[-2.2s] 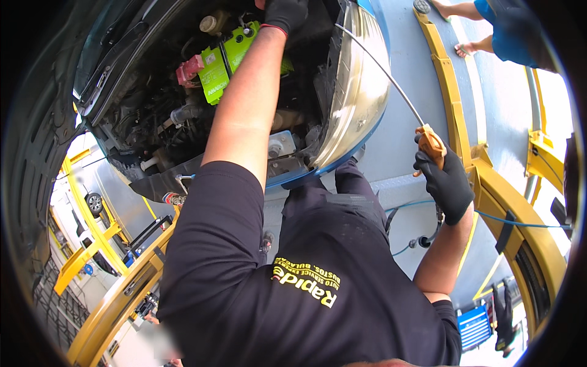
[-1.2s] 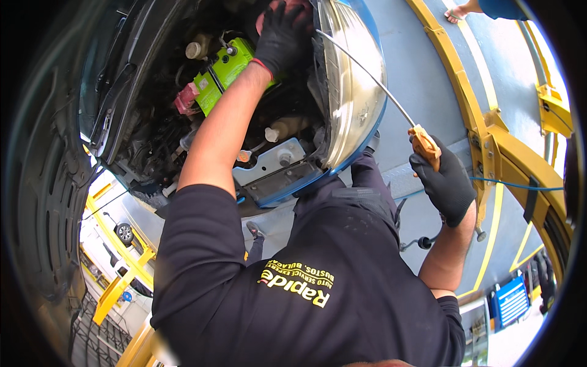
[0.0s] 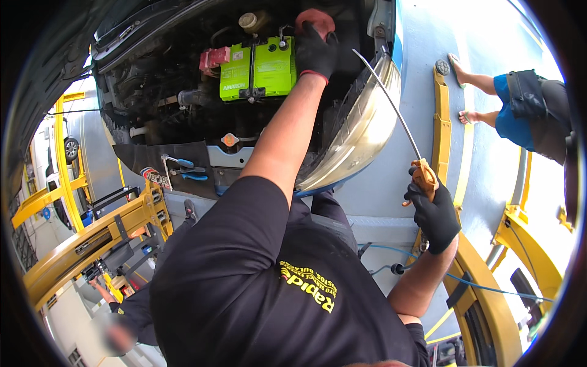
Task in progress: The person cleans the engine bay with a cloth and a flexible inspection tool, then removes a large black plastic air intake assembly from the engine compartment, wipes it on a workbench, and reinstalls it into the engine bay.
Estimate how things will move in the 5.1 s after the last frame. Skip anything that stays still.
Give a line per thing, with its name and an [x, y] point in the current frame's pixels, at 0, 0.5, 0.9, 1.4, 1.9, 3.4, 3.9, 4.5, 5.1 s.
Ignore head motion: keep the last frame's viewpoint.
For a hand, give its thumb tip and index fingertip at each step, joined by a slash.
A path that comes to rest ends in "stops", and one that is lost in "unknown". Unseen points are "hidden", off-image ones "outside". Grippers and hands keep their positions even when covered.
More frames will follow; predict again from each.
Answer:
pink cleaning cloth: [315, 21] [335, 111] [323, 111] [322, 122] [330, 110] [151, 78] [157, 72] [178, 40] [200, 30]
orange air blow gun with long metal nozzle: [425, 177] [425, 200] [416, 220] [405, 228] [405, 207] [168, 96] [189, 91] [244, 87] [337, 71]
left hand: [337, 37]/[312, 23] [335, 114]/[331, 98] [335, 124]/[332, 117] [332, 129]/[330, 118] [325, 120]/[327, 112] [158, 81]/[160, 77] [160, 66]/[160, 65] [195, 21]/[195, 19] [225, 9]/[221, 7]
right hand: [410, 188]/[411, 172] [411, 210]/[410, 194] [403, 232]/[404, 220] [391, 238]/[400, 230] [388, 220]/[397, 208] [164, 107]/[171, 99] [184, 106]/[193, 101] [229, 101]/[244, 102] [322, 83]/[329, 89]

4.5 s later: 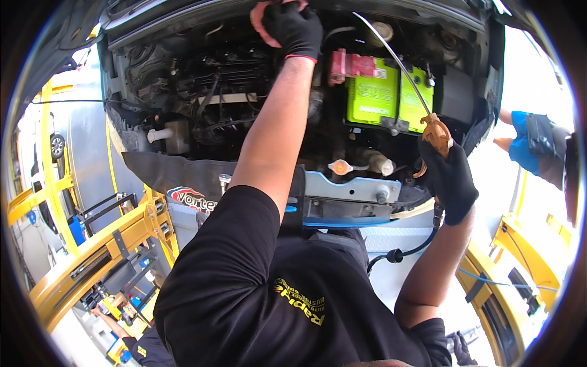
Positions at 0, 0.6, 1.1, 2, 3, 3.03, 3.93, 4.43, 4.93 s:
pink cleaning cloth: [266, 18] [317, 17] [246, 19] [431, 35] hidden hidden outside [439, 23] [441, 19]
orange air blow gun with long metal nozzle: [437, 134] [480, 133] [476, 137] [486, 148] [484, 159] [484, 157] [444, 160] [467, 163] [473, 156]
left hand: [304, 3]/outside [354, 5]/[348, 0] [279, 6]/[282, 5] [423, 31]/[429, 25] [440, 24]/[451, 27] [447, 29]/[457, 31] [297, 1]/outside [428, 21]/[436, 20] [421, 25]/[440, 28]
right hand: [420, 143]/[420, 144] [473, 141]/[468, 143] [469, 148]/[465, 147] [480, 158]/[473, 155] [482, 167]/[478, 160] [482, 166]/[478, 158] [439, 172]/[436, 158] [465, 169]/[462, 162] [472, 163]/[469, 154]

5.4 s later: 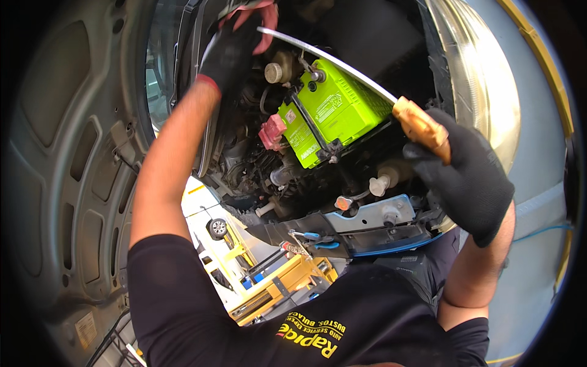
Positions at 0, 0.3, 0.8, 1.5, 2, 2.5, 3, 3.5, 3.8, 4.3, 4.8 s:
pink cleaning cloth: [260, 18] [244, 62] [219, 141] [214, 152] [219, 149] [213, 160] [226, 142] [223, 150] [226, 146] [227, 135] [221, 158]
orange air blow gun with long metal nozzle: [421, 127] [353, 170] [314, 205] [289, 216] [283, 212] [275, 206] [272, 199] [269, 207] [265, 210] [260, 207] [262, 200]
left hand: [250, 44]/[264, 28] [234, 94]/[240, 76] [221, 151]/[224, 137] [224, 158]/[217, 152] [230, 142]/[220, 146] [225, 154]/[222, 156] [233, 141]/[225, 143] [226, 152]/[221, 151] [230, 149]/[225, 148] [232, 140]/[228, 138] [222, 160]/[220, 159]
right hand: [412, 153]/[414, 133] [349, 192]/[353, 175] [309, 221]/[313, 203] [286, 226]/[293, 211] [284, 223]/[288, 206] [278, 217]/[279, 199] [275, 213]/[280, 200] [273, 220]/[277, 200] [269, 223]/[274, 205] [265, 220]/[272, 206] [268, 213]/[272, 197]

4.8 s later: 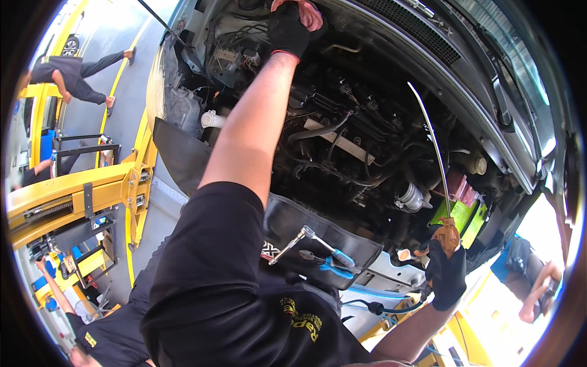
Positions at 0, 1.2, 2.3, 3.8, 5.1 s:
pink cleaning cloth: [305, 13] [355, 31] hidden [313, 48] [299, 11]
orange air blow gun with long metal nozzle: [448, 236] [446, 207] [463, 225] [454, 235] [434, 237]
left hand: [303, 16]/[301, 11] [379, 43]/[364, 41] [336, 15]/[328, 11] [317, 40]/[319, 37] [331, 11]/[328, 17]
right hand: [430, 244]/[438, 234] [426, 218]/[431, 209] [446, 234]/[457, 220] [434, 243]/[442, 231] [414, 242]/[421, 229]

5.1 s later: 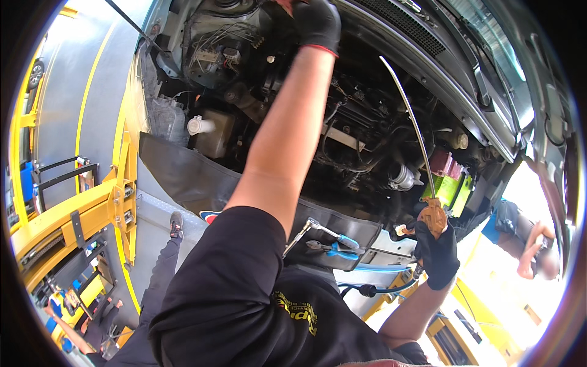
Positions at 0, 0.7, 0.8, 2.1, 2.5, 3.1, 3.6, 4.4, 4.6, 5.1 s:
pink cleaning cloth: [287, 6] outside outside hidden [324, 8] [422, 75] [328, 89] [320, 79] [326, 107] [340, 133]
orange air blow gun with long metal nozzle: [433, 217] [441, 197] [430, 182] [413, 165] [440, 213] [450, 256] [436, 243] [409, 232] [408, 239] [409, 242]
left hand: [320, 5]/[316, 11] outside outside outside [366, 9]/[334, 5] [446, 95]/[442, 86] [327, 92]/[316, 71] [316, 95]/[316, 86] [320, 121]/[319, 113] [343, 154]/[348, 150]
right hand: [416, 222]/[420, 210] [425, 207]/[433, 191] [411, 197]/[420, 174] [392, 173]/[400, 157] [423, 217]/[427, 206] [441, 260]/[447, 246] [426, 250]/[428, 235] [404, 241]/[405, 231] [404, 248]/[404, 240] [403, 252]/[404, 249]

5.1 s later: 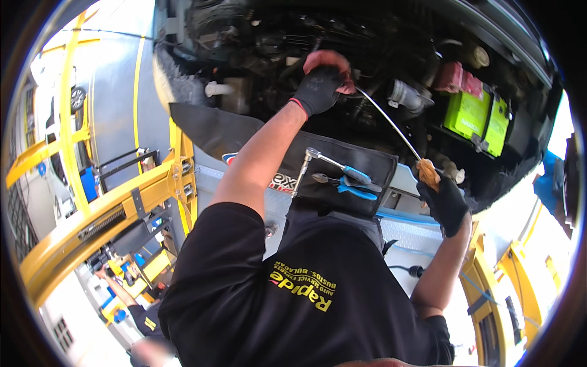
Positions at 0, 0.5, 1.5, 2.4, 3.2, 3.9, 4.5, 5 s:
pink cleaning cloth: [330, 65] [209, 68] [192, 81] [200, 96] [236, 76] [238, 85] [242, 100] [235, 81]
orange air blow gun with long metal nozzle: [427, 173] [399, 170] [326, 150] [277, 158] [311, 154] [307, 159] [310, 159] [317, 158]
left hand: [339, 85]/[344, 80] [220, 61]/[225, 59] [190, 94]/[194, 84] [203, 111]/[208, 97] [237, 90]/[237, 86] [245, 106]/[247, 99] [246, 100]/[251, 92] [232, 93]/[228, 87]
right hand: [420, 185]/[424, 183] [390, 187]/[394, 172] [317, 164]/[323, 143] [273, 167]/[285, 158] [307, 169]/[313, 147] [312, 171]/[314, 147] [316, 172]/[317, 148] [317, 171]/[321, 149]

